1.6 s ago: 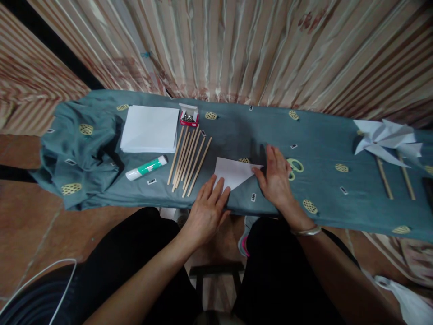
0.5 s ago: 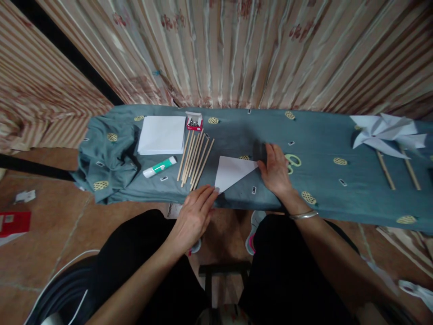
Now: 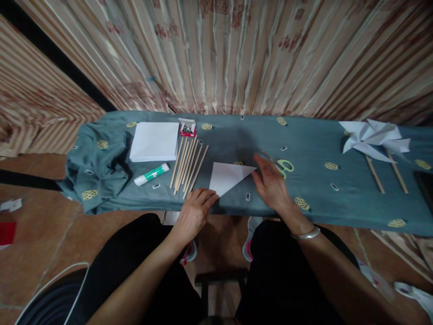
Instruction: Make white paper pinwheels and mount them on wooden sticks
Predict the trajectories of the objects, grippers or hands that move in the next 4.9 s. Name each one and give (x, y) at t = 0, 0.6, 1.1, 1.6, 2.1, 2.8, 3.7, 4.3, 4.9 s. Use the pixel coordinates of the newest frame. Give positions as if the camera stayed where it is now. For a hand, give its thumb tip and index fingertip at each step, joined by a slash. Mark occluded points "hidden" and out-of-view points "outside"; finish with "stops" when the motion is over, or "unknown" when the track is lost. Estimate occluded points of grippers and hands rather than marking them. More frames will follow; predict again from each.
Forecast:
white square paper sheet: (228, 176) (231, 175) (242, 186) (247, 185) (245, 180) (243, 177) (241, 176) stops
left hand: (210, 204)/(218, 197) (215, 199)/(223, 195) (226, 197)/(236, 186) (236, 193)/(239, 183) (237, 191)/(244, 182) (239, 190)/(240, 179) stops
right hand: (257, 172)/(255, 153) (232, 194)/(224, 171) (240, 199)/(233, 179) (254, 189)/(257, 173) (252, 181)/(258, 162) (248, 174)/(252, 159) (248, 178)/(249, 160) (246, 176)/(248, 158) (246, 174)/(247, 152)

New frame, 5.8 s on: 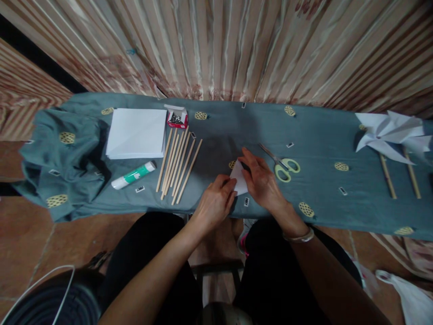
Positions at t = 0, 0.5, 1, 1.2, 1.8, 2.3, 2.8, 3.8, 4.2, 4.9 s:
left hand: (234, 192)/(238, 183) (236, 191)/(238, 182) (247, 193)/(250, 186) (247, 195)/(249, 186) (247, 198)/(250, 185) stops
right hand: (244, 170)/(240, 146) (248, 170)/(241, 147) (248, 171)/(240, 149) (247, 171)/(239, 150) (248, 173)/(238, 153) (252, 173)/(245, 152) (257, 192)/(255, 168) (257, 191)/(254, 165) (254, 181)/(245, 159) (251, 185)/(243, 164)

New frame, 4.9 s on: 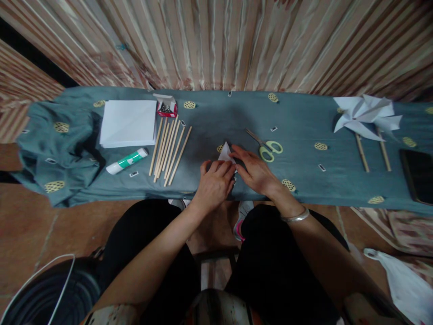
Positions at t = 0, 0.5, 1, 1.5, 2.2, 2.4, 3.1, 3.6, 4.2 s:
white square paper sheet: (226, 156) (226, 157) (226, 160) (223, 165) (220, 152) (215, 149) (212, 158) stops
left hand: (233, 180)/(236, 167) (232, 183)/(236, 169) (230, 189)/(232, 171) (203, 204)/(206, 186) (203, 164)/(200, 151) (198, 154)/(206, 154) (203, 153)/(208, 155) (212, 167)/(214, 154) (212, 165)/(209, 158)
right hand: (237, 166)/(229, 147) (238, 167)/(228, 148) (238, 168)/(228, 151) (238, 168)/(227, 152) (229, 157)/(232, 132) (228, 157)/(231, 131) (218, 172)/(222, 138) stops

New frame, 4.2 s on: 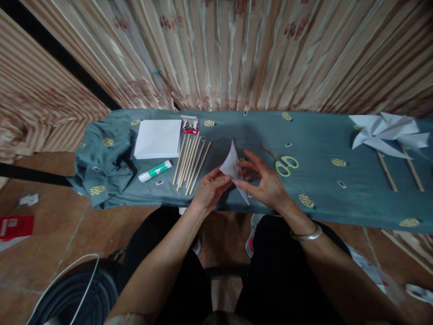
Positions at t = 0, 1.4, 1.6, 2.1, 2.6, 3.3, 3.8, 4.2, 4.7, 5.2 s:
white square paper sheet: (233, 168) (240, 165) (241, 162) (222, 153) (222, 146) (190, 128) (211, 128) (216, 131) stops
green-handled scissors: (280, 162) hidden hidden (275, 158) (273, 164) (247, 175) stops
left hand: (233, 177)/(229, 171) (224, 168)/(221, 166) (227, 171)/(221, 172) (214, 163)/(207, 162) (213, 158)/(208, 157) (185, 144)/(180, 146) (203, 143)/(197, 143) (207, 145)/(201, 142) stops
right hand: (235, 183)/(242, 152) (263, 160)/(269, 145) (258, 161)/(267, 144) (280, 162)/(276, 154) (275, 171)/(279, 156) (248, 177)/(238, 174) (247, 185)/(235, 179) (248, 180)/(235, 176) stops

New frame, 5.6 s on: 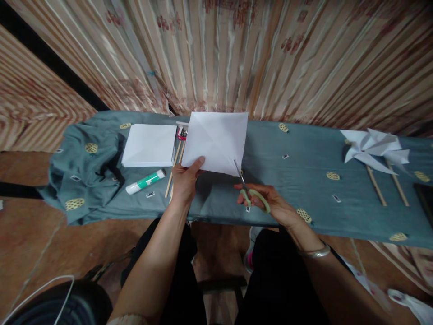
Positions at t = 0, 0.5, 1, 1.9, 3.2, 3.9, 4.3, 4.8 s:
white square paper sheet: (215, 143) (216, 144) (216, 143) (222, 146) (227, 150) (230, 152) stops
left hand: (206, 157)/(200, 155) (207, 157)/(199, 155) (206, 157)/(200, 155) (221, 162)/(212, 152) (226, 167)/(218, 157) stops

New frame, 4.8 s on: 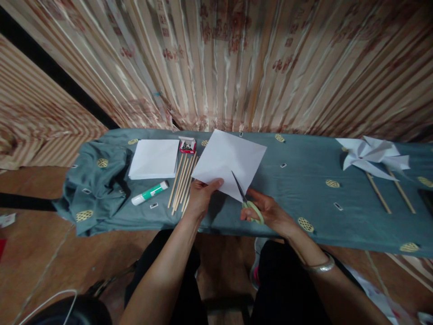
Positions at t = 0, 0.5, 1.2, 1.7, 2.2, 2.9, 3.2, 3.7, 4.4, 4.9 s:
white square paper sheet: (229, 163) (221, 163) (251, 171) (227, 166) (213, 158) (220, 160) (221, 161) stops
green-handled scissors: (246, 201) (289, 197) (288, 180) (263, 184) (256, 207) (257, 209) (256, 209) (254, 208) stops
left hand: (225, 179)/(218, 169) (217, 180)/(210, 171) (228, 181)/(230, 176) (221, 172)/(218, 165) (204, 166)/(205, 163) (212, 169)/(211, 165) (212, 168)/(210, 164) (211, 169)/(210, 163) (217, 171)/(217, 169) (215, 171)/(216, 170)
right hand: (239, 213)/(234, 194) (294, 204)/(268, 191) (269, 185)/(273, 178) (254, 187)/(251, 182) (261, 216)/(239, 210) (261, 218)/(239, 211) (258, 220)/(238, 212) (254, 223)/(238, 212) (252, 221)/(238, 209) (247, 221)/(237, 209)

